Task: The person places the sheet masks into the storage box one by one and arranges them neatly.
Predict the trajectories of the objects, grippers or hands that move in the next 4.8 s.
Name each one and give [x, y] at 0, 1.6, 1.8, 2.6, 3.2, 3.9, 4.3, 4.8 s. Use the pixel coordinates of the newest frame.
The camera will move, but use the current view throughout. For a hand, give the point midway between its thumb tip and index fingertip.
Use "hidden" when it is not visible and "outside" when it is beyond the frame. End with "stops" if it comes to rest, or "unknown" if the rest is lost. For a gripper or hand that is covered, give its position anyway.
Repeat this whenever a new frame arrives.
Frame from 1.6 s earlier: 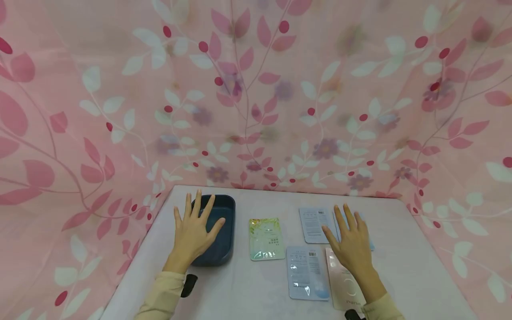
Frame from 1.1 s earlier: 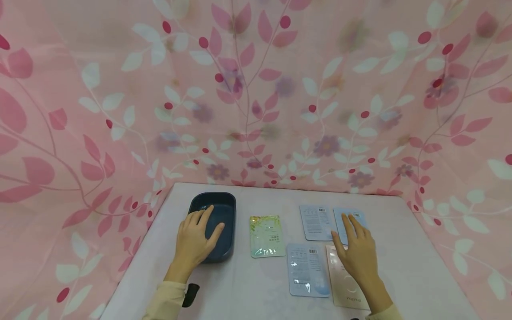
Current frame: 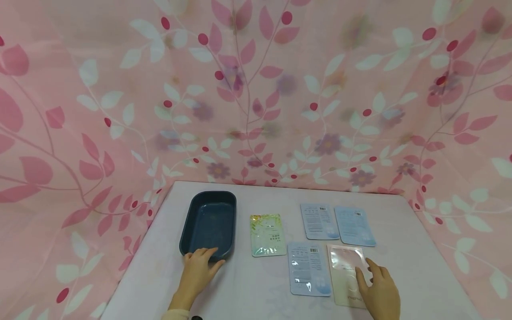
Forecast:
pink and pale green sheet mask packet: [348, 276] [348, 276] [348, 276] [347, 271] [342, 251] [288, 209] [263, 213] [246, 210]
left hand: [218, 258] [206, 260] stops
right hand: [361, 266] [375, 301] [370, 298] [362, 297] [352, 253] [297, 211] [272, 206] [252, 204]

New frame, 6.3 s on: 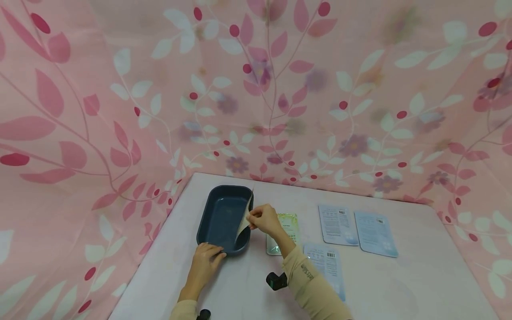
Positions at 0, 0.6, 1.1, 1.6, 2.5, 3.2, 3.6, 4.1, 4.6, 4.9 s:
pink and pale green sheet mask packet: [244, 218] [245, 217] [235, 219] [239, 219] [232, 223] [229, 227] stops
right hand: [245, 218] [246, 223] [234, 223] [246, 226] [240, 234] [249, 228] [260, 227] [278, 235] [302, 247] [319, 252]

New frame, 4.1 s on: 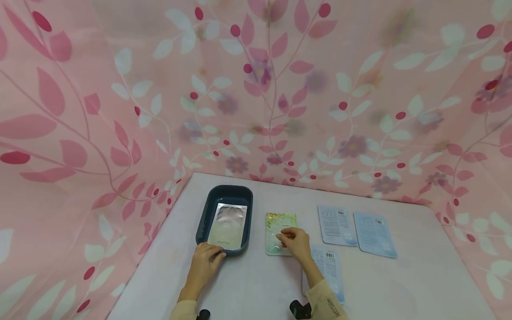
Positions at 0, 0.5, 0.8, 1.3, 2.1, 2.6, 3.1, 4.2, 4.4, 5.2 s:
light blue sheet mask packet: [322, 272] [322, 272] [322, 272] [322, 272] [322, 272] [322, 272] [321, 272] [323, 276] [323, 275] [327, 261]
right hand: [278, 235] [301, 247] [318, 252] [346, 264] [354, 279] [341, 277] [337, 278] [340, 280] [341, 280] [347, 266]

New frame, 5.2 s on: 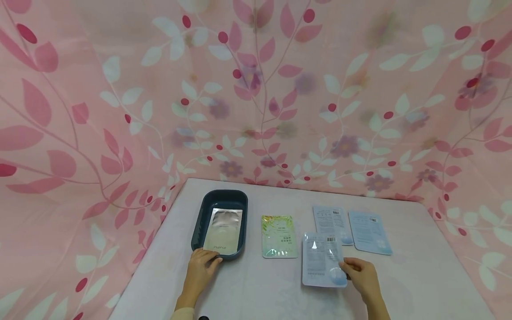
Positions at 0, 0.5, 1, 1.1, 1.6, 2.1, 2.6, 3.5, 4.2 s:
light blue sheet mask packet: [322, 260] [321, 251] [315, 243] [314, 242] [306, 233] [298, 228] [291, 226] [268, 225] [257, 227]
right hand: [343, 265] [340, 257] [334, 248] [333, 246] [323, 236] [315, 232] [307, 228] [282, 226] [270, 226]

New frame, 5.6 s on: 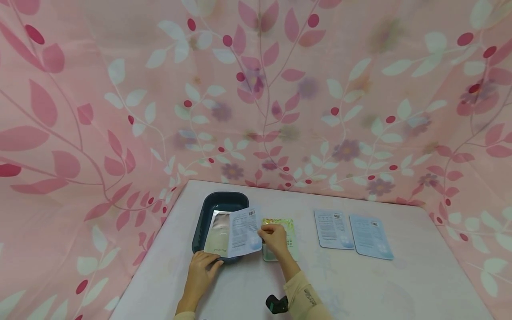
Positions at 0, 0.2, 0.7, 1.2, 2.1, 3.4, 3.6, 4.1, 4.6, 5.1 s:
light blue sheet mask packet: [245, 232] [242, 233] [235, 235] [225, 234] stops
right hand: [258, 232] [255, 232] [246, 235] [253, 236] [272, 243] [292, 254] [291, 255] [291, 259] [291, 260] [294, 255]

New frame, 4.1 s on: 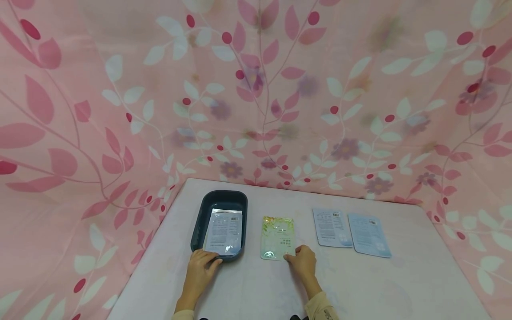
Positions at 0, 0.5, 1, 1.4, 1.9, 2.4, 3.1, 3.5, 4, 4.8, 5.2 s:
green floral sheet mask packet: [278, 238] [277, 240] [278, 239] [278, 234] [274, 224] [267, 219] [256, 214] [249, 215] [241, 218] [236, 228] [230, 229]
right hand: [290, 257] [290, 258] [293, 253] [293, 248] [289, 238] [280, 233] [270, 226] [262, 227] [254, 230] [245, 238] [239, 242]

